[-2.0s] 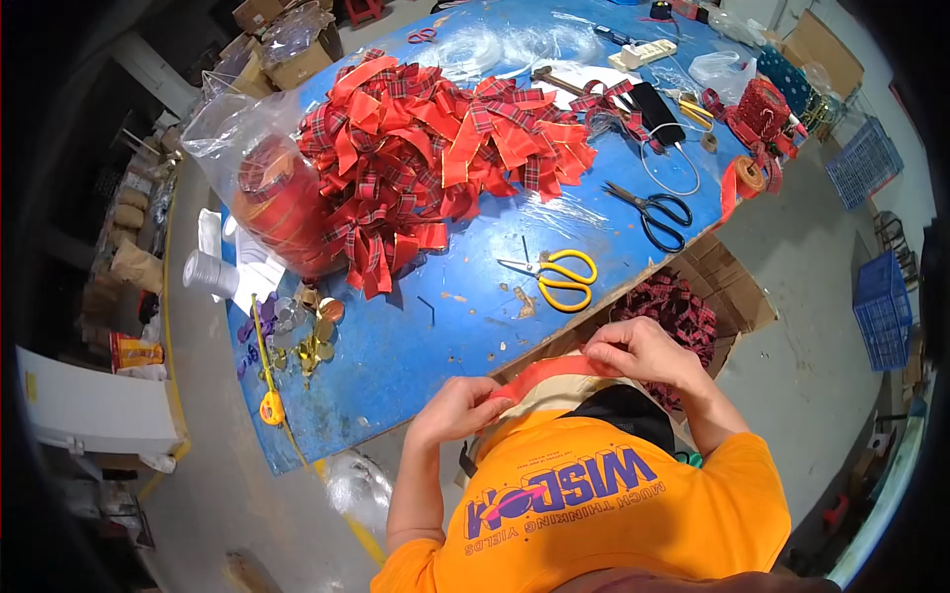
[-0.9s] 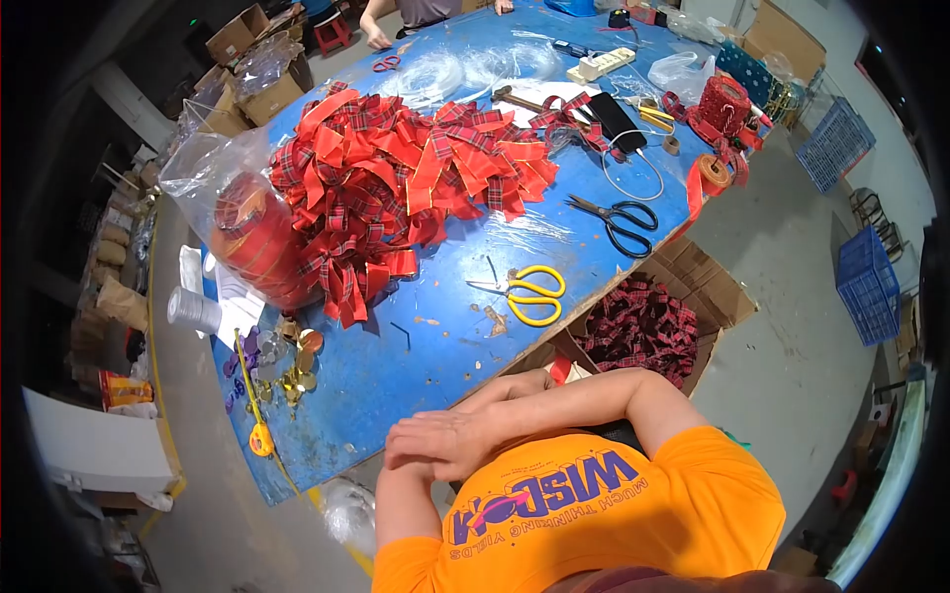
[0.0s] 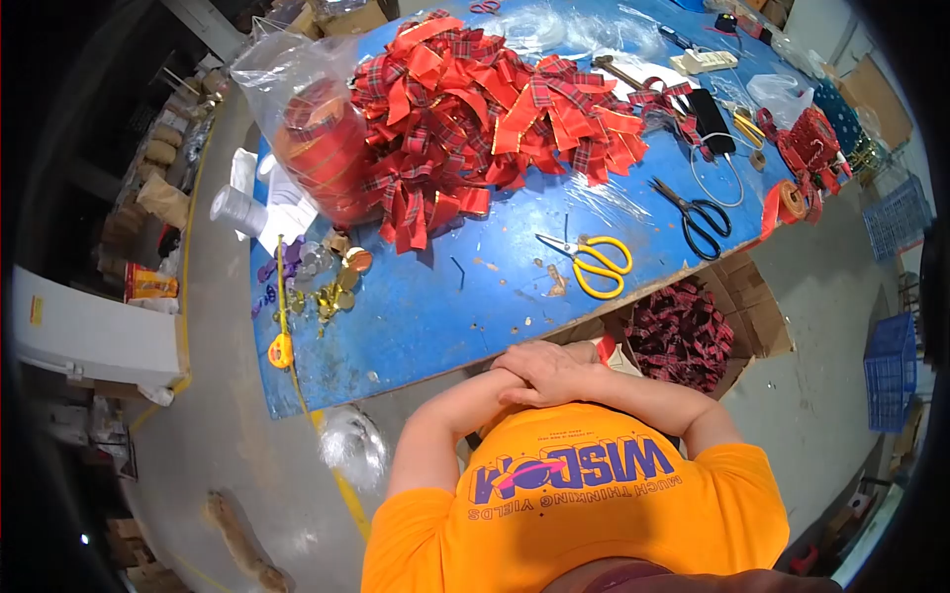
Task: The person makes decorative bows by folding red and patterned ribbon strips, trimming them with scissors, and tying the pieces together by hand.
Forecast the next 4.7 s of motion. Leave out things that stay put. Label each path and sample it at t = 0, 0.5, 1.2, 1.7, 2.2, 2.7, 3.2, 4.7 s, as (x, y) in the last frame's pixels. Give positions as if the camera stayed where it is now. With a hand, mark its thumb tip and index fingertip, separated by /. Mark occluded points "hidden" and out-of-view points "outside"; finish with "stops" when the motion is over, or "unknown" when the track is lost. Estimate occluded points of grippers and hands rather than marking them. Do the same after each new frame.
bundle of silver twist ties: (604, 200) (604, 200) (590, 202) (685, 164) (670, 181) (679, 201) (645, 203) (662, 216)
right hand: (503, 400)/(495, 370) (610, 214)/(628, 201) (611, 213)/(618, 205) (672, 178)/(661, 178) (658, 195)/(652, 198) (685, 214)/(698, 199) (664, 218)/(661, 207) (526, 231)/(525, 219)

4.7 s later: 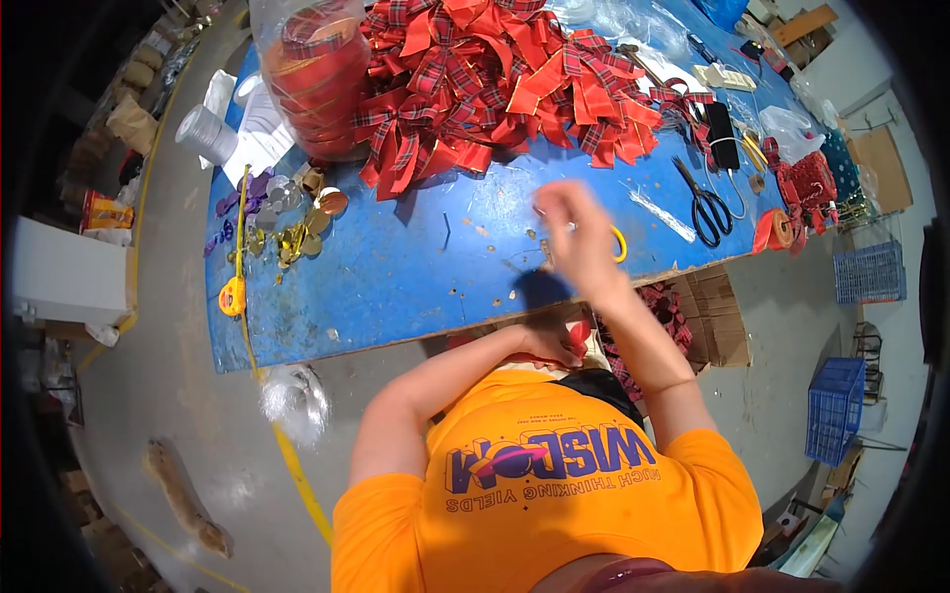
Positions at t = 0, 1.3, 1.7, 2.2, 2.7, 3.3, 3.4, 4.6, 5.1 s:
left hand: (582, 368)/(563, 370) (578, 363)/(568, 361) (579, 363)/(564, 361) (577, 363)/(572, 360) (579, 360)/(567, 365) (575, 367)/(561, 374) (574, 367)/(561, 374) (571, 348)/(559, 357) (566, 347)/(551, 358)
right hand: (544, 202)/(544, 188) (477, 228)/(456, 215) (484, 207)/(464, 180) (490, 217)/(459, 192) (462, 345)/(436, 321) (381, 356)/(362, 333) (367, 326)/(351, 299) (341, 242)/(335, 213) (331, 262)/(322, 235)

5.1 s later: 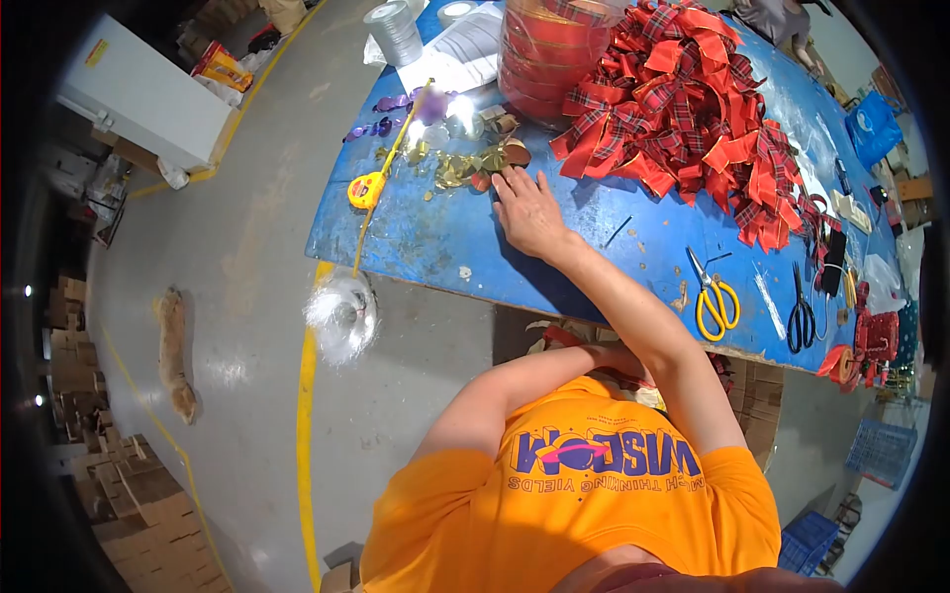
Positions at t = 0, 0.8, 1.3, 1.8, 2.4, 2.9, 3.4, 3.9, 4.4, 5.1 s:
yellow-handled scissors: (714, 299) (714, 299) (714, 299) (714, 299) (709, 299) (746, 320) (767, 305) (782, 296) (788, 305) (788, 305)
left hand: (664, 381)/(647, 384) (657, 371)/(657, 372) (635, 373)/(636, 372) (658, 390)/(661, 391) (672, 391)/(657, 392) (672, 384)/(658, 385) (673, 380)/(660, 381) (669, 379)/(656, 380) (671, 379)/(656, 381) (667, 385)/(653, 388)
right hand: (497, 207)/(500, 178) (466, 315)/(457, 295) (390, 269)/(386, 251) (497, 356)/(491, 346) (715, 314)/(727, 302) (748, 333)/(762, 324) (768, 310)/(778, 313) (780, 300)/(789, 301) (721, 242)/(728, 248) (754, 323)/(762, 317)

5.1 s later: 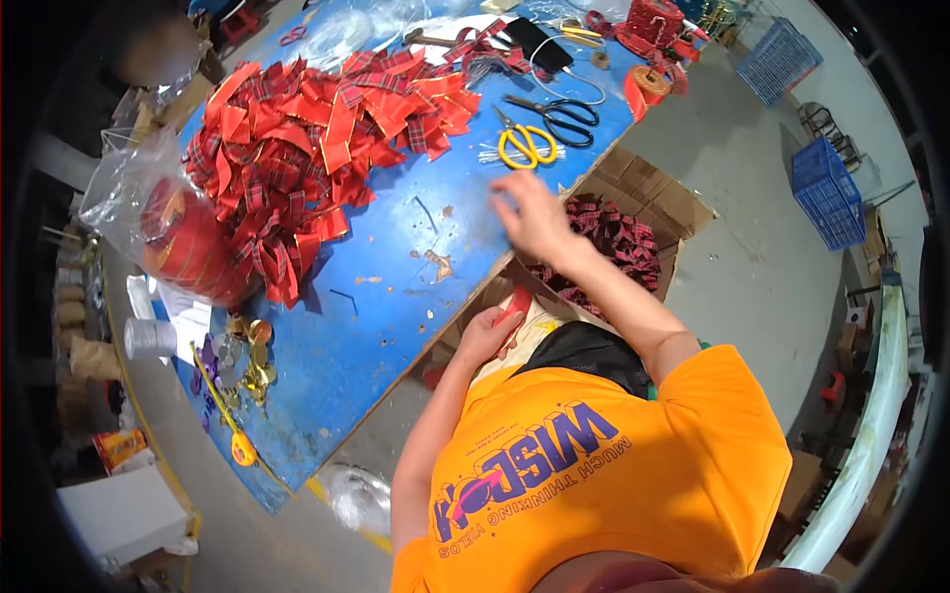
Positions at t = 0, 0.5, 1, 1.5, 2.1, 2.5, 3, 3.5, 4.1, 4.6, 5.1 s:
red ribbon strip with gold edges: (518, 304) (522, 301) (521, 300) (516, 303) (521, 300) (522, 322) (439, 315) (360, 227) (368, 260) (384, 246) (387, 241)
yellow-handled scissors: (521, 141) (521, 141) (506, 124) (508, 116) (497, 146) stops
left hand: (521, 315)/(517, 328) (524, 313)/(520, 325) (522, 312)/(519, 324) (519, 314)/(517, 324) (523, 312)/(519, 324) (527, 329)/(529, 334) (390, 368)/(392, 373) (320, 278)/(317, 292) (341, 317)/(330, 334) (421, 289)/(420, 306) (431, 219)/(442, 220)
right hand: (498, 203)/(498, 189) (535, 161)/(538, 153) (526, 142)/(528, 136) (528, 126)/(531, 123) (507, 170)/(516, 169) (478, 295)/(466, 278) (498, 269)/(495, 273) (423, 172)/(427, 164) (456, 246)/(462, 243) (460, 391)/(459, 380) (461, 379)/(467, 372)

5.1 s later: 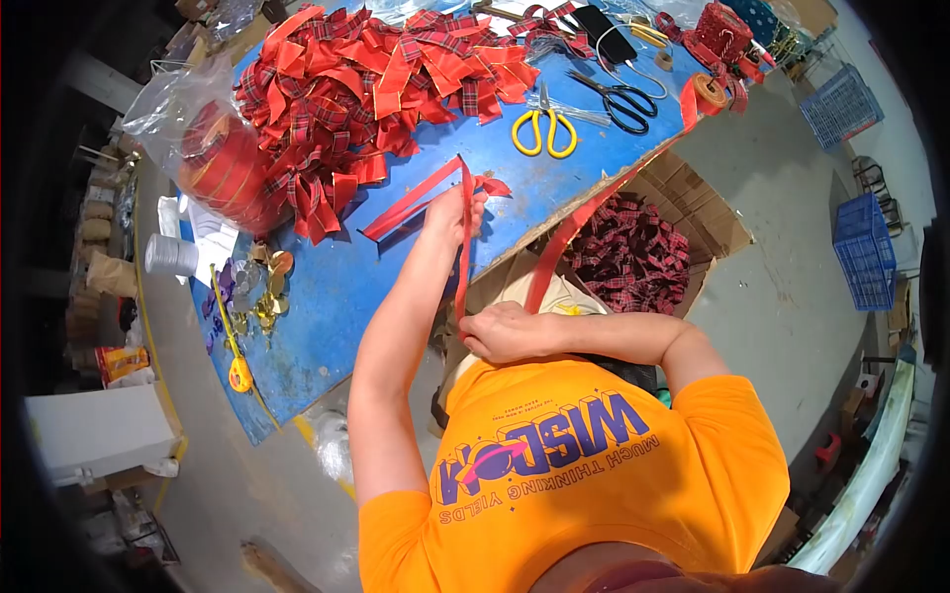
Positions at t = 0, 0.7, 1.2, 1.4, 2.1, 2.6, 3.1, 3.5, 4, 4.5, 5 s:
red ribbon strip with gold edges: (423, 193) (425, 187) (422, 190) (423, 189) (427, 186) (426, 190) (423, 192) (426, 193) (432, 200) (417, 218) (416, 215)
left hand: (470, 180)/(482, 183) (489, 173)/(493, 178) (487, 170)/(491, 174) (488, 170)/(492, 173) (450, 203)/(438, 201) (432, 208)/(426, 208) (430, 205)/(426, 207) (423, 214)/(419, 200) (419, 208)/(413, 198) (424, 212)/(405, 211) (418, 206)/(407, 209)
right hand: (469, 342)/(476, 336) (499, 288)/(515, 286) (505, 212)/(495, 166) (511, 206)/(497, 163) (512, 200)/(496, 164) (512, 199)/(493, 164) (450, 206)/(446, 196) (448, 199)/(452, 193) (445, 194)/(443, 187) (447, 203)/(422, 187) (440, 203)/(419, 190)

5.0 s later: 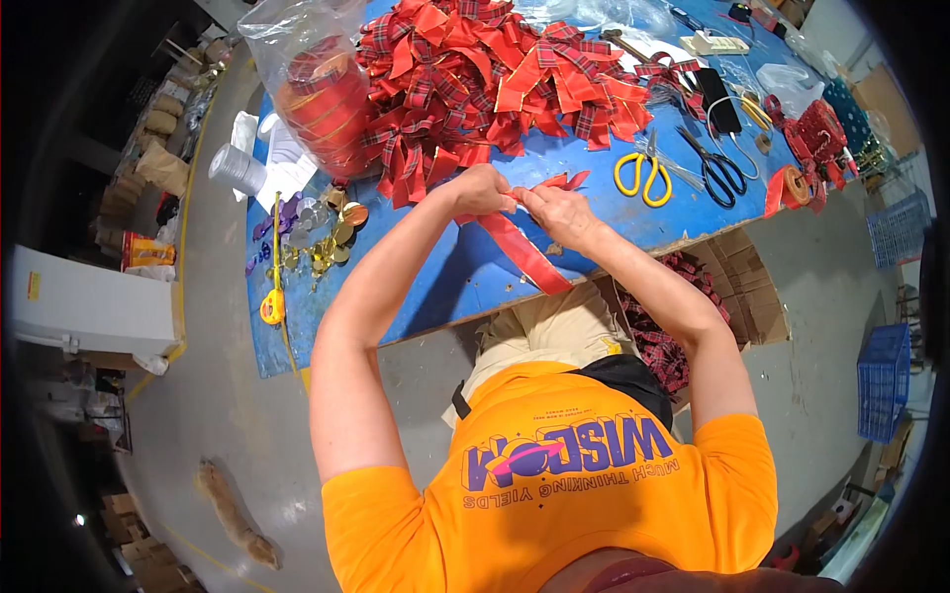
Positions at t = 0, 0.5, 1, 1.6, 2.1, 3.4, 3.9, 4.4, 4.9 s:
red ribbon strip with gold edges: (508, 215) (515, 224) (534, 203) (532, 199) (530, 198) (533, 201) (534, 201) (521, 248) (534, 204)
single silver twist tie: hidden hidden hidden hidden (697, 173) (523, 209) stops
right hand: (534, 212)/(520, 193) (526, 207)/(520, 192) (681, 171)/(686, 167) (697, 169)/(696, 168) (713, 176)/(714, 168) (525, 226)/(520, 214) (525, 171)/(515, 163) (512, 187)/(512, 183) (524, 218)/(523, 227)

